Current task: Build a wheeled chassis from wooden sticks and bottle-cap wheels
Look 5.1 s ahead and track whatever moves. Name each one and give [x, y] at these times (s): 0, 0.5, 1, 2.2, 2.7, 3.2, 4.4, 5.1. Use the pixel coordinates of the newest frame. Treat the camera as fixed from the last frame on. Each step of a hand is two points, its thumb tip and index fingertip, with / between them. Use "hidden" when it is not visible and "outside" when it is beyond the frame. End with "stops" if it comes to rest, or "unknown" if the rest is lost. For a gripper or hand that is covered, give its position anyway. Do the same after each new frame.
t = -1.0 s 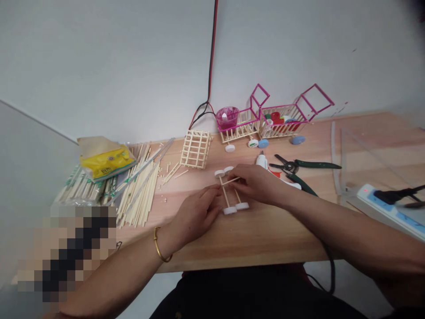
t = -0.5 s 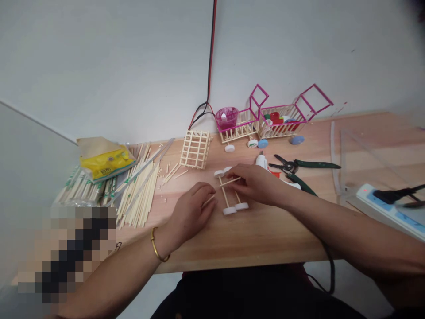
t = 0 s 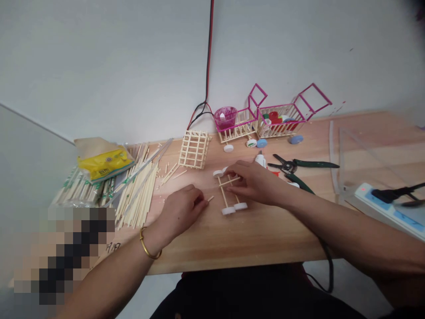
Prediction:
short wooden stick: [210, 198] [208, 199] [206, 193] [196, 182] [199, 185] [220, 191] [226, 184] [227, 190]
left hand: [206, 200]/[201, 203] [205, 201]/[202, 206] [206, 195]/[209, 184] [199, 182]/[202, 184] [201, 187]/[206, 186] [213, 198]/[216, 196] [215, 183]/[216, 186] [218, 195]/[217, 198]
right hand: [230, 188]/[225, 176] [229, 179]/[227, 171] [233, 175]/[229, 169] [239, 165]/[236, 159] [238, 166]/[235, 162] [226, 191]/[224, 187] [237, 179]/[239, 183] [235, 184]/[238, 188]

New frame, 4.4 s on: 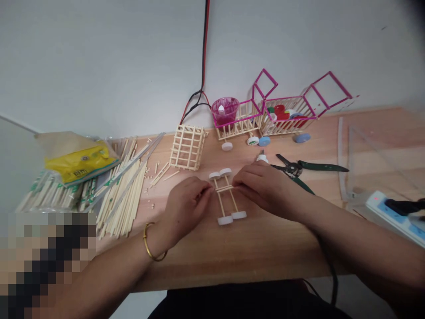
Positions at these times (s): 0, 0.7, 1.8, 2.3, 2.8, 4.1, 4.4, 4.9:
short wooden stick: [224, 190] [224, 197] [228, 189] [200, 203] [200, 211] hidden hidden hidden
short wooden stick: hidden hidden hidden [190, 200] [195, 196] [226, 189] stops
left hand: [211, 189]/[211, 192] [214, 204]/[212, 206] [214, 195]/[213, 202] [186, 203]/[182, 213] [186, 200]/[182, 205] [213, 197]/[211, 200] [217, 195]/[215, 199] [216, 193]/[212, 196]

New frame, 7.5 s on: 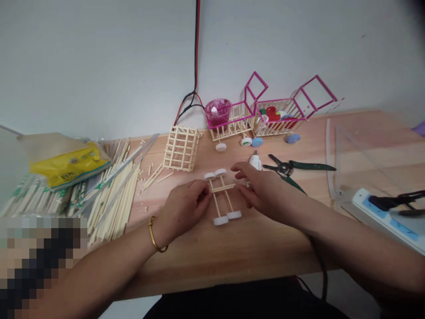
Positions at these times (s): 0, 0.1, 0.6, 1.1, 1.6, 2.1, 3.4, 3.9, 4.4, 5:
white hot glue gun: [256, 165] [256, 165] [256, 165] [256, 165] [256, 165] [256, 165] [256, 165] [256, 165] [256, 165] [260, 176]
left hand: [207, 196]/[207, 197] [207, 196]/[207, 197] [225, 215]/[207, 208] [230, 232]/[212, 220] [227, 225]/[211, 219] [227, 226]/[209, 214] [211, 199]/[212, 201] stops
right hand: [241, 186]/[232, 172] [240, 185]/[231, 170] [239, 187]/[229, 166] [239, 187]/[229, 168] [237, 186]/[227, 169] [239, 191]/[227, 171] [240, 191]/[226, 175] [240, 191]/[226, 175] [239, 192]/[228, 176] [267, 190]/[267, 176]

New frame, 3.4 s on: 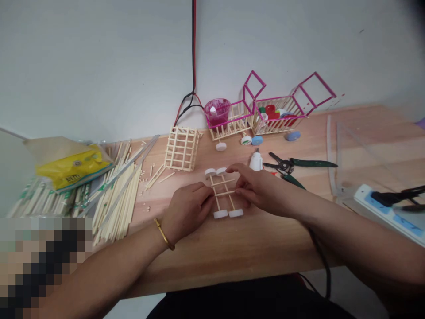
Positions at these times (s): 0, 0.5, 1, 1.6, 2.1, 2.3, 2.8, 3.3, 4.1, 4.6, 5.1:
white hot glue gun: [256, 165] [256, 165] [256, 165] [260, 175] [281, 162] [287, 158] [256, 195] [257, 195] [256, 195] [267, 178] [253, 178]
short wooden stick: [224, 193] [225, 194] [226, 191] [226, 190] [215, 175] [207, 168] [206, 166] [209, 167] [208, 167] [209, 168] [213, 174]
left hand: [212, 198]/[213, 200] [213, 198]/[213, 200] [212, 198]/[213, 200] [212, 198]/[212, 201] [204, 191]/[205, 194] [200, 186]/[200, 188] [200, 180]/[200, 183] [200, 184]/[201, 186] [201, 183]/[201, 185] [200, 183]/[201, 186] [203, 189]/[203, 191]
right hand: [241, 190]/[226, 174] [240, 190]/[226, 174] [240, 190]/[228, 175] [268, 188]/[267, 174] [281, 177]/[276, 167] [274, 182]/[269, 177] [254, 213]/[259, 210] [254, 211]/[252, 209] [251, 209]/[256, 208] [257, 194]/[259, 183] [257, 190]/[257, 171]

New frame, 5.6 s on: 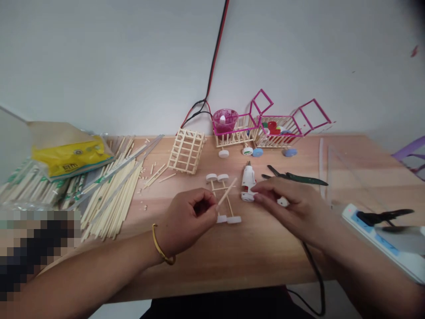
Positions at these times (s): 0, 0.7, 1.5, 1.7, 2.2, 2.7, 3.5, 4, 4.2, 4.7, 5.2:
short wooden stick: [220, 189] [220, 189] [220, 189] [220, 189] [220, 189] [224, 187] [220, 189] [228, 187] [229, 188] [229, 186] [224, 188]
short wooden stick: [226, 192] [220, 193] [227, 187] [227, 187] [226, 188] [221, 190] [225, 200] [226, 204] stops
left hand: [217, 209]/[216, 213] [221, 205]/[216, 215] [214, 192]/[206, 203] [214, 192]/[208, 203] [215, 192]/[209, 203] [221, 202]/[214, 207] [221, 205]/[224, 208] [209, 189]/[212, 189] [209, 192]/[213, 196] [211, 193]/[212, 197] [217, 193]/[223, 199]
right hand: [257, 196]/[251, 192] [225, 195]/[223, 198] [242, 185]/[240, 191] [241, 186]/[240, 192] [239, 189]/[239, 194] [234, 194]/[225, 182] [226, 205]/[225, 204] [239, 197]/[237, 188] [239, 193]/[238, 185] [241, 188]/[239, 184] [234, 200]/[230, 202]

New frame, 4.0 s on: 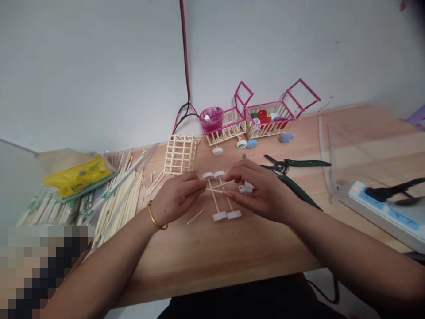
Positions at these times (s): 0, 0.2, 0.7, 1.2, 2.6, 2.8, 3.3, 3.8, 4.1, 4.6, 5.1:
left hand: [203, 188]/[208, 189] [203, 192]/[209, 195] [207, 192]/[210, 196] [212, 192]/[220, 197] [216, 193]/[217, 194] [216, 193]/[217, 195] [216, 194]/[217, 195] [211, 186]/[212, 187] [215, 193]/[213, 194] [210, 198]/[210, 199] [213, 199]/[213, 201]
right hand: [230, 193]/[228, 184] [230, 189]/[229, 181] [232, 184]/[231, 179] [229, 196]/[226, 198] [224, 217]/[220, 217] [224, 218]/[220, 219] [224, 217]/[222, 219] [226, 197]/[225, 193] [227, 193]/[225, 193] [229, 194]/[229, 195] [228, 195]/[230, 197]

